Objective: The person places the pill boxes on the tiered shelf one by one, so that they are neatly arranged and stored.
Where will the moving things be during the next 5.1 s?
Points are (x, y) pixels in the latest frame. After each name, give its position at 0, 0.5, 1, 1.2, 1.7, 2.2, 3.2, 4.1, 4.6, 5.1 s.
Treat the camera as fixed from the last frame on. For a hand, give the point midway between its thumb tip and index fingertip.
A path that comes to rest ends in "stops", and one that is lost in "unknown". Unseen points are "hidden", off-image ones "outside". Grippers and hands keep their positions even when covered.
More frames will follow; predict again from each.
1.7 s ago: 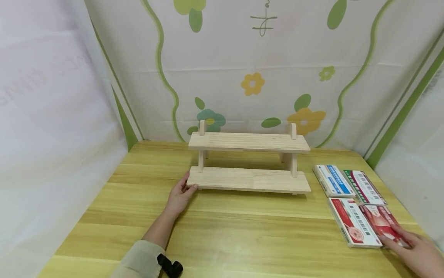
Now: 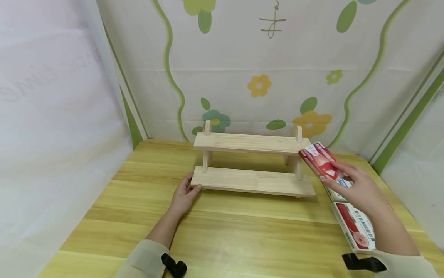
red pill box: (321, 162) (275, 148) (247, 143) (240, 143) (232, 140) (230, 138) stops
right hand: (331, 171) (283, 156) (253, 150) (247, 150) (242, 146) (240, 142) (262, 146) (328, 179) (349, 206) (355, 224)

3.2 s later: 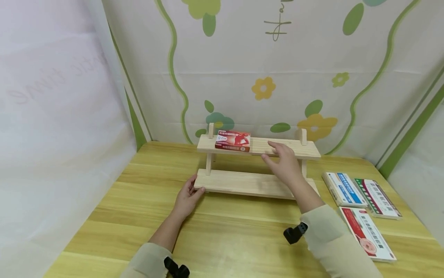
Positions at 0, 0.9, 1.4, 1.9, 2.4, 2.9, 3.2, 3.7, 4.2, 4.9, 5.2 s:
white and red pill box: (367, 233) (367, 233) (367, 233) (363, 230) (363, 229) (360, 219) (353, 206) (337, 181) (313, 162) (281, 149) (278, 148)
right hand: (266, 149) (334, 184) (355, 211) (362, 230) (363, 233) (361, 220) (356, 207) (338, 184) (313, 165) (286, 156) (283, 155)

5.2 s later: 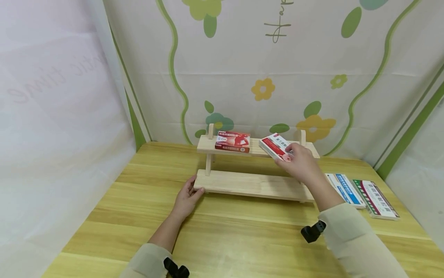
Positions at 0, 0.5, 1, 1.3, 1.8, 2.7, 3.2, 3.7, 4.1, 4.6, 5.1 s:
white and blue pill box: (347, 191) (347, 191) (347, 191) (347, 191) (347, 191) (347, 191) (342, 189) (343, 189) (343, 190) (348, 186) (353, 174)
right hand: (282, 155) (287, 153) (291, 150) (291, 149) (293, 147) (337, 167) (350, 188) (351, 196) (350, 199) (356, 195) (361, 185)

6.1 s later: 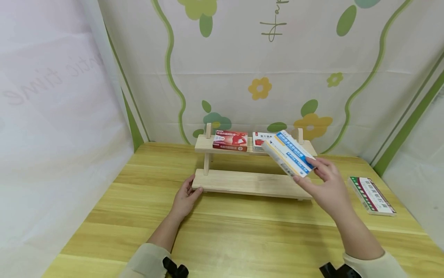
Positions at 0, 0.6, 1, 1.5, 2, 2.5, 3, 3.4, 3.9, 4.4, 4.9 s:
white and blue pill box: (289, 155) (248, 172) (237, 182) (233, 184) (233, 181) stops
right hand: (302, 168) (260, 182) (249, 190) (245, 191) (247, 188) (246, 187) (268, 186) (300, 186) (348, 190) (380, 200) (383, 207)

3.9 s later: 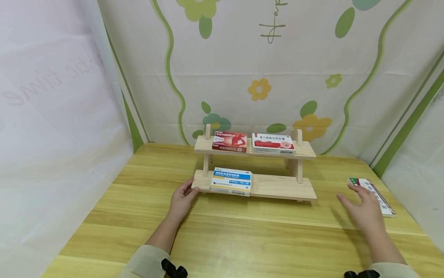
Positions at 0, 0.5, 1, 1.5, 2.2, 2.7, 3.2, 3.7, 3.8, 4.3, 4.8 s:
white, green and magenta pill box: (374, 195) (369, 196) (370, 197) (371, 195) (358, 178) (336, 175) (308, 181) (286, 191) (284, 193) (276, 192) hidden
right hand: (347, 191) (379, 201) (382, 208) (383, 207) (372, 193) (351, 191) (327, 195) (304, 203) (300, 205) (292, 204) unknown

